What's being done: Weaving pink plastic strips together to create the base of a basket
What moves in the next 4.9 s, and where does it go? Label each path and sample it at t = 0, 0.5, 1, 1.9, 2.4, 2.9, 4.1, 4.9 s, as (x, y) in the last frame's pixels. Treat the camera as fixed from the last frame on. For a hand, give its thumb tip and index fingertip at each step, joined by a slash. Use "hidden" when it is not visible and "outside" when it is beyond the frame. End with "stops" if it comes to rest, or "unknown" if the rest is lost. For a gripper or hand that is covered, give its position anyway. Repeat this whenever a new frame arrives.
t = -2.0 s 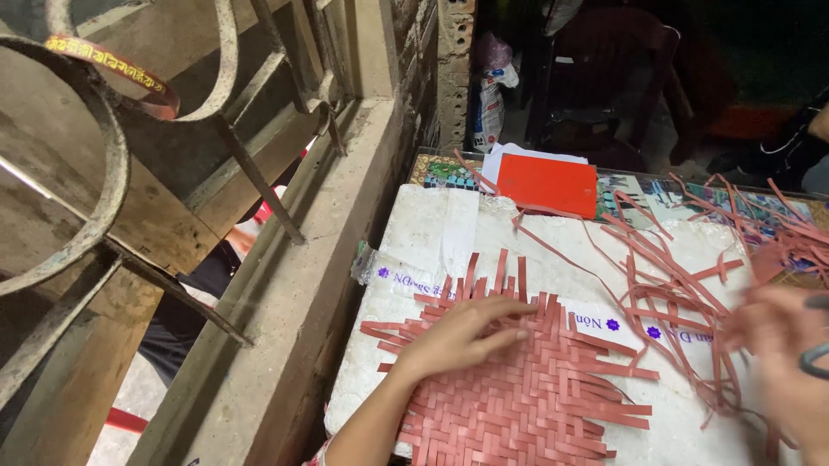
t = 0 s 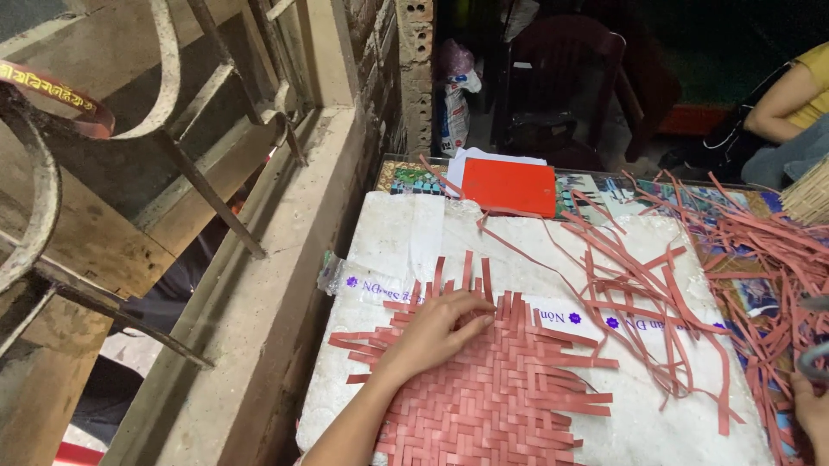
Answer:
pink plastic strip: hidden hidden (725, 326) (496, 289) (470, 317) (471, 317) (468, 300) (467, 302)
left hand: (490, 320)/(494, 312) (492, 321)/(496, 311) (493, 327)/(506, 311) (418, 259)/(426, 264) (394, 298)/(396, 307) (405, 279)/(390, 313) (452, 379)/(450, 303) (452, 378)/(451, 304)

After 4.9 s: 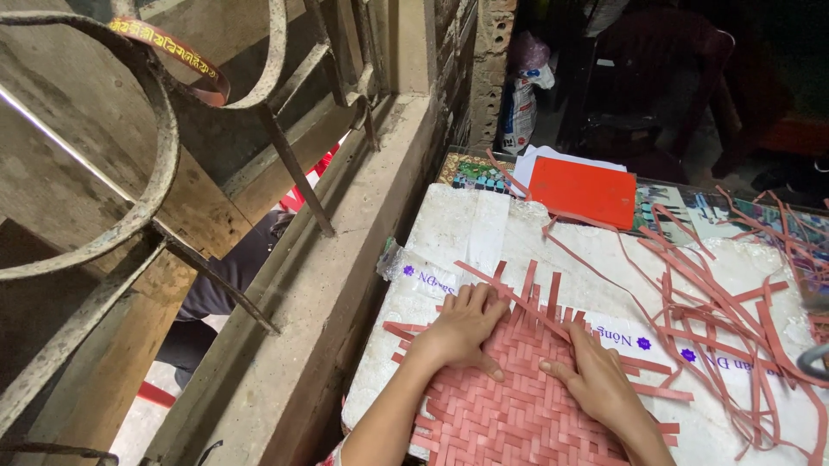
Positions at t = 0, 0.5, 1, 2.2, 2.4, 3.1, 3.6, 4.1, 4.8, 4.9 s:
pink plastic strip: (525, 306) (529, 301) (532, 289) (537, 281) (533, 283) (527, 294) (519, 318) (527, 320) stops
left hand: (502, 381)/(507, 306) (461, 304)/(471, 311) (484, 283)/(490, 276) (499, 296)/(493, 294) (499, 298)/(503, 288) (486, 308)/(485, 321) (465, 283)/(482, 281) (464, 284)/(463, 285) (459, 292)/(464, 299) (455, 292)/(462, 299)
right hand: (543, 361)/(555, 339) (543, 362)/(559, 345) (555, 341)/(559, 344) (579, 320)/(568, 341) (577, 321)/(568, 341) (569, 324)/(562, 342) (563, 333)/(562, 327) (583, 334)/(577, 330) (591, 336)/(589, 338) (592, 337)/(589, 337)

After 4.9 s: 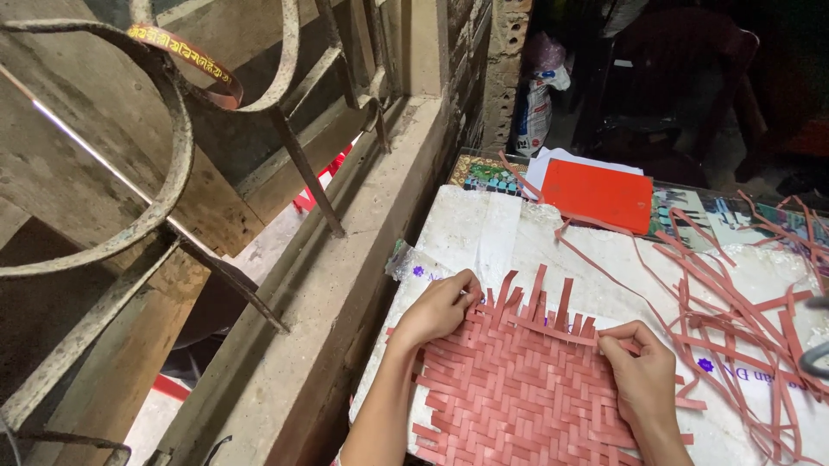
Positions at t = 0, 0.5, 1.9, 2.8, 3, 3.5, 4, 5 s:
pink plastic strip: (540, 329) (538, 331) (539, 338) (526, 319) (532, 322) (531, 319) (533, 324) (532, 334)
left hand: (463, 295)/(470, 303) (464, 298)/(469, 305) (514, 321)/(536, 316) (502, 326)/(522, 326) (505, 326)/(526, 323) (511, 325)/(523, 327) (505, 331)/(524, 326) (508, 332)/(527, 332)
right hand: (604, 344)/(601, 344) (599, 343)/(595, 342) (589, 350)/(585, 349) (579, 350)/(561, 336) (587, 336)/(574, 326) (565, 329)/(543, 319) (570, 315)/(562, 295) (552, 312)/(556, 312)

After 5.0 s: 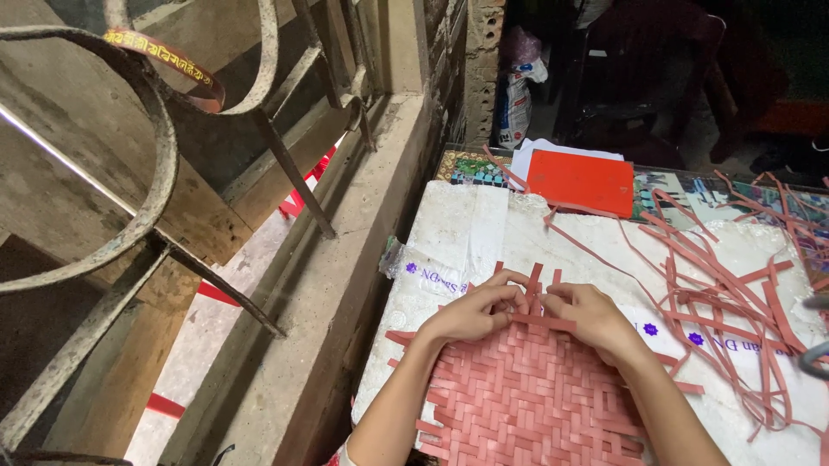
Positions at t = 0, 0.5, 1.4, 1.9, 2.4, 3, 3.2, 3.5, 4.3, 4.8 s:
left hand: (504, 320)/(523, 318) (505, 322)/(524, 320) (507, 322)/(527, 321) (511, 320)/(524, 317) (508, 315)/(522, 317) (507, 317)/(521, 317) (511, 317)/(517, 300) (517, 337)/(515, 308) (515, 368)/(506, 308) (514, 366)/(508, 294)
right hand: (546, 297)/(550, 297) (537, 295)/(543, 289) (520, 297)/(533, 286) (531, 296)/(532, 299) (542, 333)/(535, 324) (542, 336)/(530, 311) (564, 328)/(571, 294) (555, 343)/(554, 327) stops

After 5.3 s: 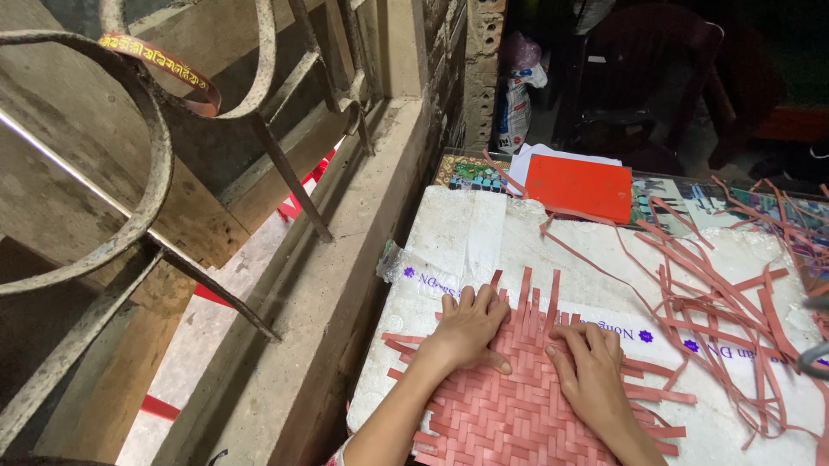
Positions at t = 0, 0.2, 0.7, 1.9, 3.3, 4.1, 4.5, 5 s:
pink plastic strip: (527, 338) (527, 337) (553, 338) (563, 351) (555, 337) (563, 343) (590, 346) (598, 346)
left hand: (510, 371)/(506, 303) (508, 374)/(505, 307) (548, 350)/(549, 305) (544, 334)/(558, 339) (547, 327)/(563, 330) (548, 329)/(567, 319) (564, 358)/(597, 321) (558, 355)/(607, 343)
right hand: (550, 350)/(551, 335) (550, 350)/(557, 334) (591, 337)/(591, 333) (621, 325)/(602, 324) (578, 353)/(581, 350) (597, 344)/(608, 351) (622, 336)/(614, 333) (614, 341)/(608, 329)

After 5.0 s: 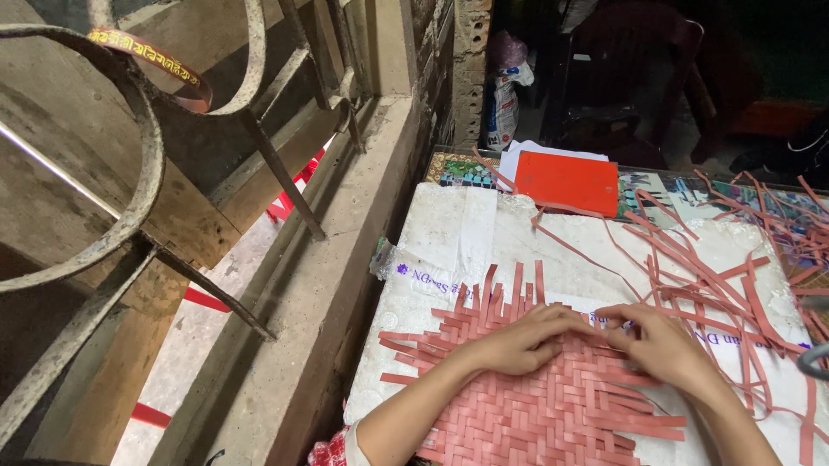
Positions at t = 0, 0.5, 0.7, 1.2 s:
left hand: (551, 345)/(598, 332) (562, 343)/(587, 333) (557, 345)/(591, 330) (560, 338)/(584, 316)
right hand: (604, 330)/(598, 318) (601, 356)/(601, 356) (614, 365)/(600, 356) (604, 352)/(606, 326)

